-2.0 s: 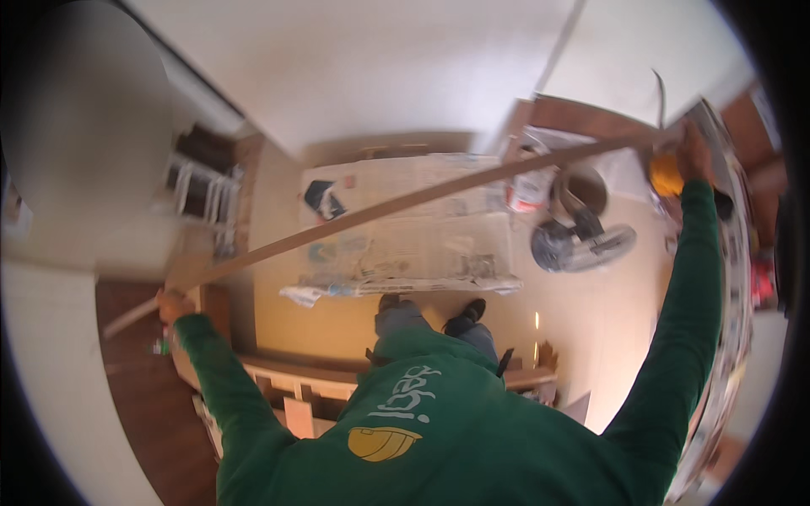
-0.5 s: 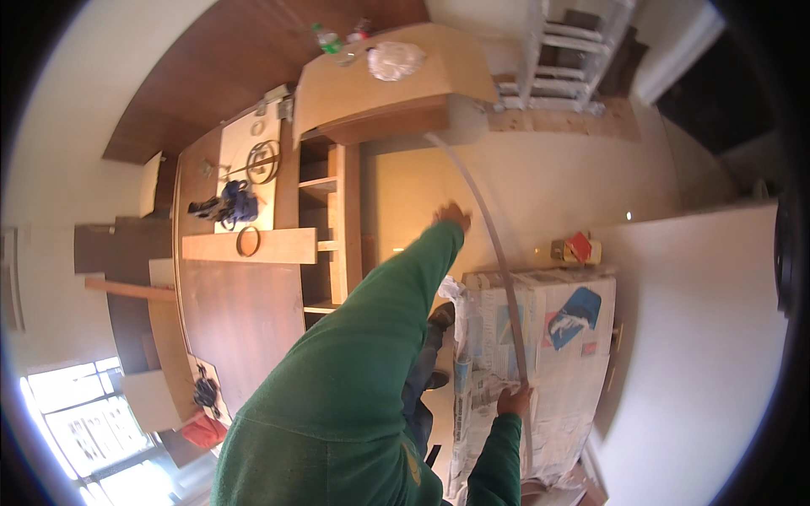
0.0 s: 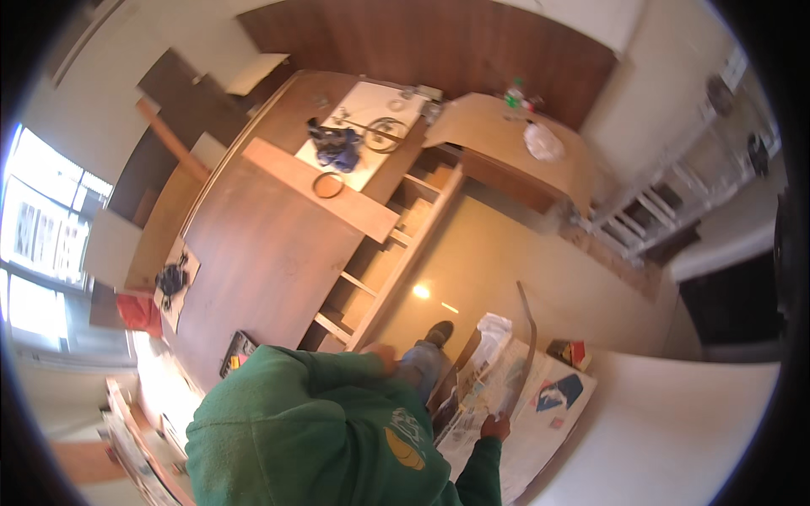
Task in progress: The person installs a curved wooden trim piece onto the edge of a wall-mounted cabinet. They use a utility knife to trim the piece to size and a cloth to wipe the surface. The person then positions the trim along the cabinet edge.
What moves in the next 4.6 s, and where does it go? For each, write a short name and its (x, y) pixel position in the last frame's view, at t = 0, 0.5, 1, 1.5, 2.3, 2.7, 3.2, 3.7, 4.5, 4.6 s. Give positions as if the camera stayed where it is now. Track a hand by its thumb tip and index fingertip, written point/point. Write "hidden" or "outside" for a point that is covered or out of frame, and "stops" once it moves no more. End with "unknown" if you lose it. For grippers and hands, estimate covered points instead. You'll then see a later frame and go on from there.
long brown trim strip: (532, 348) (528, 325) (523, 302) (519, 256) stops
coiled wood-grain edge banding: (328, 186) (328, 186) (328, 186) (328, 186) (307, 170) (299, 210) (318, 184) (341, 108) (319, 139) (318, 144)
left hand: (402, 366)/(392, 361) (594, 410)/(595, 398) (363, 247)/(360, 242) (338, 229)/(327, 221) (309, 191)/(305, 191) (302, 228)/(295, 229) (312, 179)/(308, 172) (317, 101)/(315, 92) (255, 140)/(262, 150) (258, 147)/(267, 153)
right hand: (490, 417)/(501, 413) (495, 372)/(501, 372) (507, 330)/(508, 332) (514, 245)/(515, 263) (467, 200)/(468, 202) (539, 242)/(547, 253) (513, 213)/(513, 218) (358, 113)/(352, 90) (392, 119)/(412, 122) (391, 125)/(411, 127)

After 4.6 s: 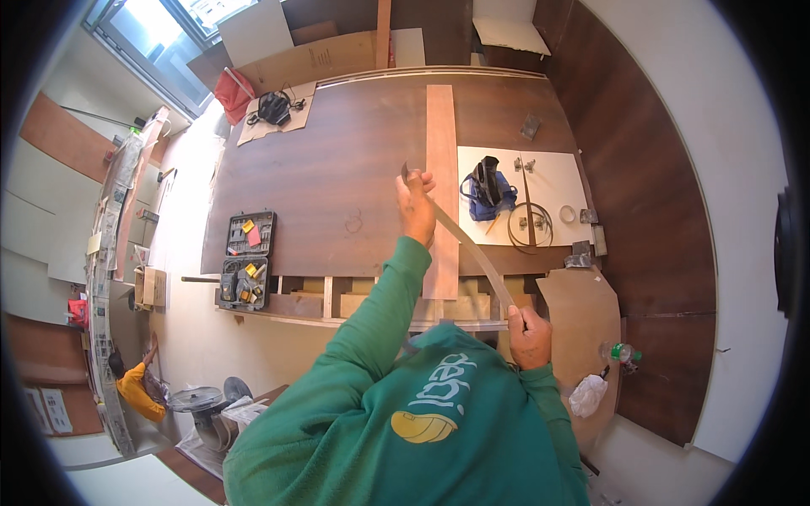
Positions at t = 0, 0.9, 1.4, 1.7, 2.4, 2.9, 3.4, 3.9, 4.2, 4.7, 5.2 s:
coiled wood-grain edge banding: (456, 235) (449, 236) (284, 76) (402, 160) (411, 252) (410, 255) (428, 205) (395, 209) (407, 249) (421, 238) (381, 221)
black utility knife: (603, 375) (603, 375) (603, 375) (603, 375) (602, 392) (628, 369) (490, 268) (452, 248) (468, 243) (494, 227) (483, 276)
left hand: (410, 170)/(417, 172) (375, 137)/(385, 139) (248, 67)/(258, 61) (397, 167)/(389, 152) (437, 264)/(420, 271) (451, 253)/(449, 267) (418, 166)/(431, 175) (427, 181)/(433, 194) (455, 253)/(446, 252) (421, 278)/(396, 278) (426, 266)/(405, 267)
right hand: (513, 310)/(522, 329) (490, 310)/(499, 303) (576, 376)/(577, 377) (586, 380)/(588, 376) (600, 389)/(596, 400) (623, 373)/(620, 368) (468, 264)/(459, 258) (431, 260)/(447, 249) (443, 251)/(469, 249) (489, 244)/(495, 242) (486, 277)/(478, 273)

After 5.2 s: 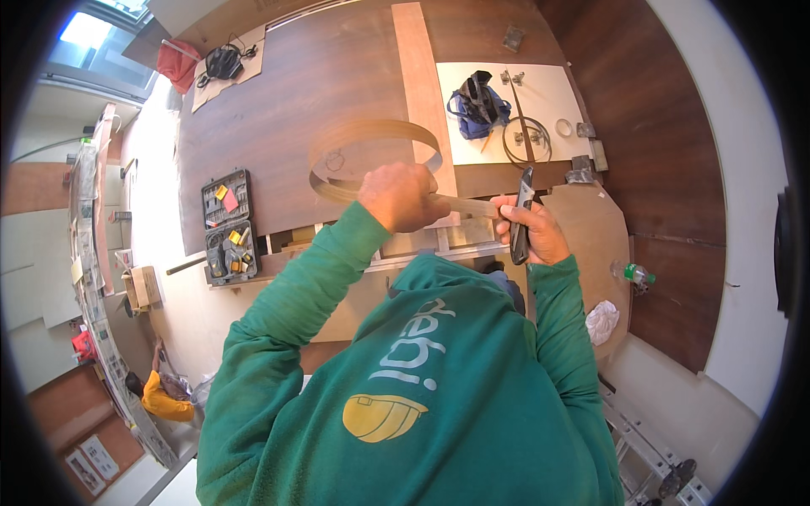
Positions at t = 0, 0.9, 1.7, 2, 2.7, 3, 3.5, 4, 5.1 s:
coiled wood-grain edge banding: (376, 158) (380, 170) (402, 237) (390, 236) (323, 204) (287, 204) (305, 167) (387, 138) (406, 29)
black utility knife: (521, 216) (499, 238) (455, 261) (470, 274) (540, 305) (543, 295) (555, 307) (588, 280) hidden
left hand: (441, 205)/(416, 209) (436, 213)/(419, 214) (461, 255)/(457, 237) (468, 256)/(469, 238) (307, 152)/(308, 145) (237, 161)/(240, 161) (300, 118)/(295, 116) (452, 60)/(421, 44) (444, 32)/(433, 27)
right hand: (508, 208)/(497, 202) (494, 220)/(489, 214) (475, 230)/(475, 233) (487, 232)/(484, 236) (547, 287)/(539, 290) (538, 287)/(530, 290) (541, 302)/(535, 301) (566, 284)/(563, 282) (536, 97)/(548, 85)

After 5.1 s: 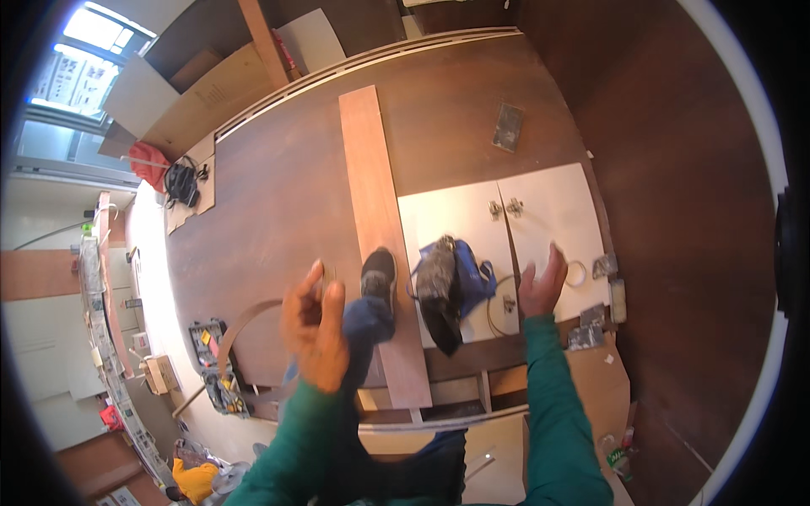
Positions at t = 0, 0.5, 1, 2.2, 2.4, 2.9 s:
coiled wood-grain edge banding: (259, 331) (230, 243) (245, 285) outside outside hidden
dark rectangular sanding block: (508, 128) (511, 124) (506, 138) outside hidden outside
left hand: (333, 288)/(319, 267) (301, 249)/(289, 238) (321, 276)/(318, 261) outside unknown
right hand: (534, 264)/(555, 243) (499, 141)/(530, 134) (528, 151)/(513, 145) outside unknown

